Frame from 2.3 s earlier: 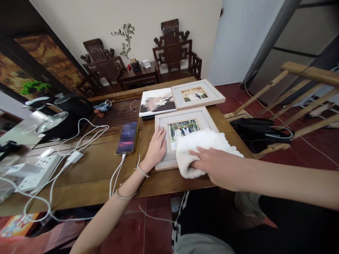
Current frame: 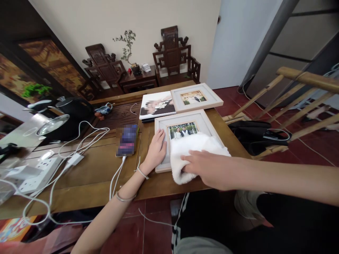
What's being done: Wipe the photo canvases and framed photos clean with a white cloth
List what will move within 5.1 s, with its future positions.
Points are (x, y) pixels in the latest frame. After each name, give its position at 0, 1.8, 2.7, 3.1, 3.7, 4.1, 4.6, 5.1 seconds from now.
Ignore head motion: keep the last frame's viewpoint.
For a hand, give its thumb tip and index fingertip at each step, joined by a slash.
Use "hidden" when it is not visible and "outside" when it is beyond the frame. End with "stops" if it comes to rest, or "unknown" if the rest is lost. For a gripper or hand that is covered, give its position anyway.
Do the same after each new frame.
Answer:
white cloth: (196, 154) hidden (198, 126) (206, 154) (192, 115) (203, 141) (196, 127) (197, 123)

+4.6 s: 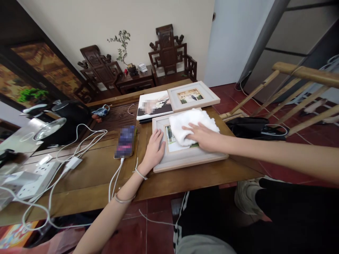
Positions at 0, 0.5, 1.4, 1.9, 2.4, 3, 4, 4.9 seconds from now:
white cloth: (193, 126) (194, 121) (181, 116) (179, 140) (193, 124) (207, 109) (188, 147) (171, 112)
left hand: (164, 142)/(165, 132) (164, 142)/(165, 133) (163, 138)/(165, 130) (159, 137)/(159, 126) (165, 141)/(166, 133) (166, 141)/(166, 133) (161, 136)/(164, 129) (164, 139)/(166, 134)
right hand: (202, 139)/(183, 138) (199, 133)/(185, 133) (186, 128)/(169, 126) (183, 154)/(170, 157) unknown

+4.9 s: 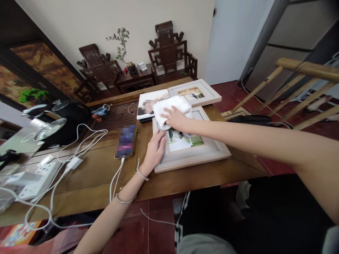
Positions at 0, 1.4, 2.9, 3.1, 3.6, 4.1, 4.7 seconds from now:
white cloth: (172, 111) (191, 111) (192, 114) (201, 128) (199, 140) (190, 114) (201, 153)
right hand: (171, 124)/(167, 125) (198, 118)/(182, 118) (200, 124)/(182, 125) (205, 140)/(189, 143) (209, 154)/(185, 154) (197, 127)/(181, 127) (212, 171)/(190, 172)

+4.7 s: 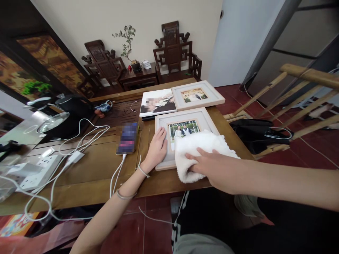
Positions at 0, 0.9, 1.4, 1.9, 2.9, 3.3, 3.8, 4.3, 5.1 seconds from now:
white cloth: (202, 153) (183, 136) (212, 141) (172, 114) (222, 146) (183, 145) (202, 86) (203, 139) (192, 113)
left hand: (166, 140)/(168, 131) (161, 134)/(163, 124) (168, 139)/(170, 131) (169, 139)/(172, 132) (169, 139)/(169, 131) (159, 133)/(162, 125) (169, 140)/(169, 131) stops
right hand: (213, 171)/(191, 172) (187, 151)/(171, 155) (218, 155)/(207, 162) (175, 124)/(166, 127) (215, 162)/(209, 168) (187, 159)/(172, 163) (201, 104)/(185, 106) (210, 151)/(191, 154) (198, 126)/(180, 126)

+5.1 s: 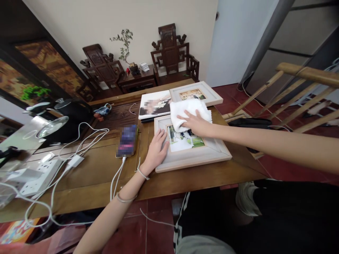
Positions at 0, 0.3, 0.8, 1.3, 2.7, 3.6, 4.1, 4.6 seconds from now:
white cloth: (190, 114) (194, 140) (183, 148) (173, 124) (203, 138) (233, 122) (229, 142) (229, 142)
framed wedding photo with green garden: (188, 138) (188, 138) (188, 138) (188, 138) (188, 138) (178, 142) (187, 90) (216, 81)
framed wedding photo with golden backdrop: (193, 94) (193, 94) (193, 94) (193, 94) (193, 94) (193, 94) (186, 95) (178, 96)
left hand: (168, 141)/(169, 132) (168, 141)/(169, 133) (164, 136)/(166, 128) (160, 137)/(157, 123) (165, 141)/(161, 130) (152, 149)/(152, 145) unknown
right hand: (196, 126)/(179, 127) (201, 153)/(181, 156) (189, 167)/(171, 167) (173, 140)/(162, 140) (210, 151)/(192, 152) (252, 137)/(233, 138) (229, 90)/(214, 89) (245, 86)/(235, 83)

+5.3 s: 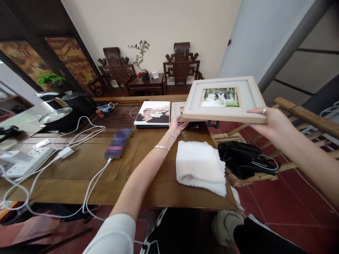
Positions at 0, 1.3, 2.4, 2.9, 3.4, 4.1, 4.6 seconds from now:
white cloth: (200, 167) (200, 167) (198, 155) (219, 156) (213, 141) (204, 120) (200, 151)
framed wedding photo with green garden: (221, 99) (196, 113) (187, 113) stops
framed wedding photo with golden backdrop: (179, 111) (157, 165) (150, 158) (151, 157) (162, 156) (171, 153) (173, 153)
left hand: (182, 116)/(181, 116) (126, 189)/(125, 185) (119, 187)/(114, 186) (122, 186)/(118, 183) (136, 179)/(133, 175) (150, 180)/(152, 183) (148, 161)/(146, 152)
right hand: (247, 112)/(241, 105) (213, 117)/(214, 113) (196, 187)/(190, 183) (217, 154)/(215, 152) unknown

